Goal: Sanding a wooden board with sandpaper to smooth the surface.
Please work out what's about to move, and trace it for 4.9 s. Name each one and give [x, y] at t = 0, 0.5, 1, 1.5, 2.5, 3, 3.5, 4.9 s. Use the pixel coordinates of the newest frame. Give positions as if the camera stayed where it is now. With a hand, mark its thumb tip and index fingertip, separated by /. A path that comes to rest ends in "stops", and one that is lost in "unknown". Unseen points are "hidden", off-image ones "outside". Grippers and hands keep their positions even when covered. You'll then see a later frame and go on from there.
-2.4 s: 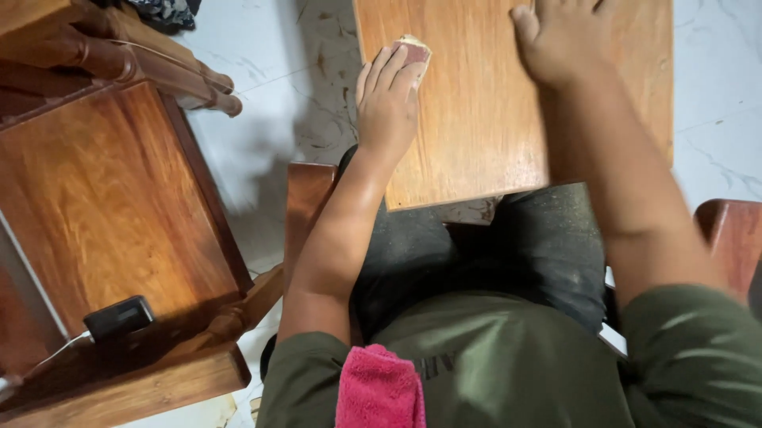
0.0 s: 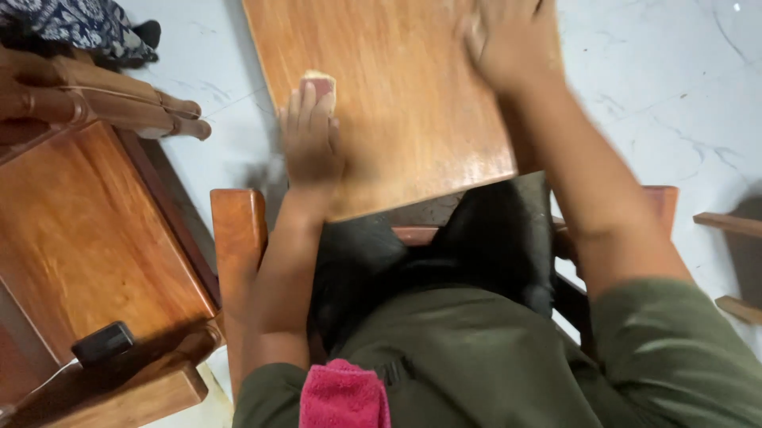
reddish-brown sandpaper pad: [317, 95] [337, 110] stops
gray sandpaper pad: hidden [506, 98] [517, 143] [545, 126] [494, 52] [537, 37] [537, 94] [549, 136]
left hand: [330, 121]/[329, 97] [519, 127]/[518, 81] [526, 173]/[529, 133] [558, 148]/[569, 107] [502, 77]/[500, 36] [548, 48]/[546, 6] [539, 117]/[553, 79] [558, 160]/[565, 119]

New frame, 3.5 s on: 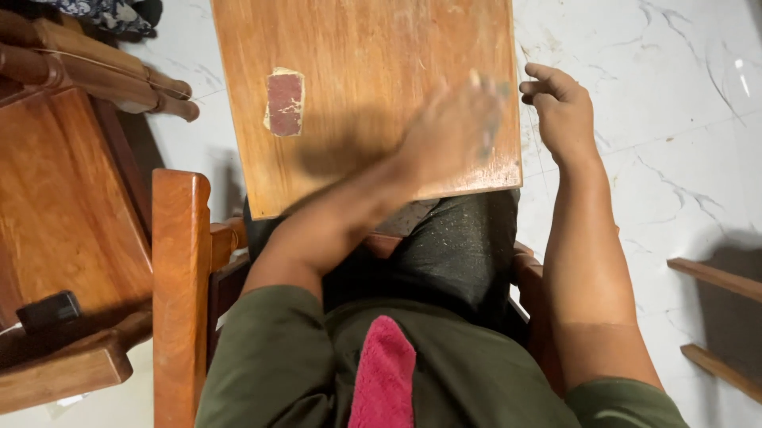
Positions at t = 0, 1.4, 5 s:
gray sandpaper pad: [487, 112] [494, 156] [480, 12]
left hand: [487, 135]/[504, 98] [501, 181]/[510, 140] [470, 2]/[476, 0]
right hand: [545, 105]/[528, 70] [541, 94]/[526, 69] [548, 97]/[546, 62]

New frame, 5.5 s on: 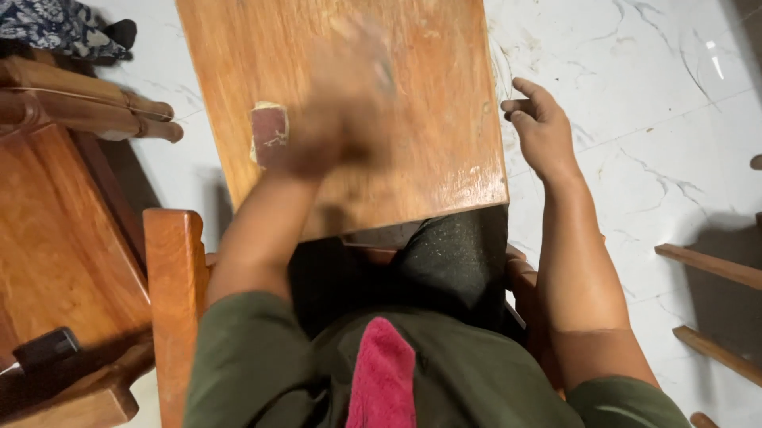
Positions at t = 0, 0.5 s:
gray sandpaper pad: [373, 57] [410, 130]
left hand: [392, 70]/[388, 28] [408, 166]/[415, 145]
right hand: [520, 117]/[518, 82] [420, 160]/[422, 120]

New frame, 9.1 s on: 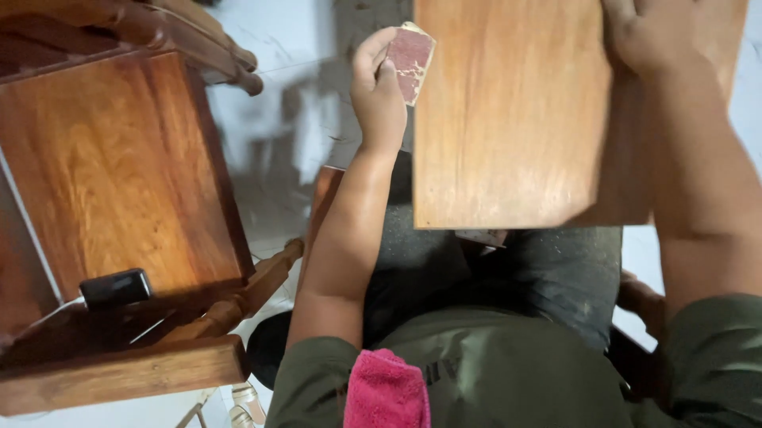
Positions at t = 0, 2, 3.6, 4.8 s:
reddish-brown sandpaper pad: [407, 64] outside outside [509, 15]
left hand: [385, 69]/[391, 36] [550, 35]/outside [552, 32]/outside [666, 153]/[691, 116]

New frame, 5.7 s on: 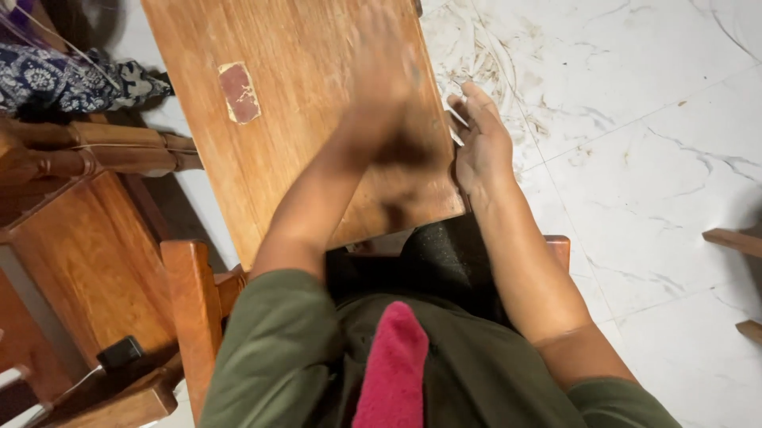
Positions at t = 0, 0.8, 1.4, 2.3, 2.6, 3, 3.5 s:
gray sandpaper pad: [400, 53] [406, 36] [411, 21] [410, 5] [413, 37] outside [337, 93]
left hand: [398, 68]/[387, 45] [435, 148]/[414, 73] outside/[411, 4] outside [430, 1]/outside [418, 73]/[426, 55] [338, 97]/[350, 83]
right hand: [472, 102]/[466, 86] [462, 102]/[456, 89] [462, 103]/[452, 91] [479, 104]/[465, 90] [475, 101]/[462, 90] [477, 105]/[458, 96] [467, 108]/[452, 104]

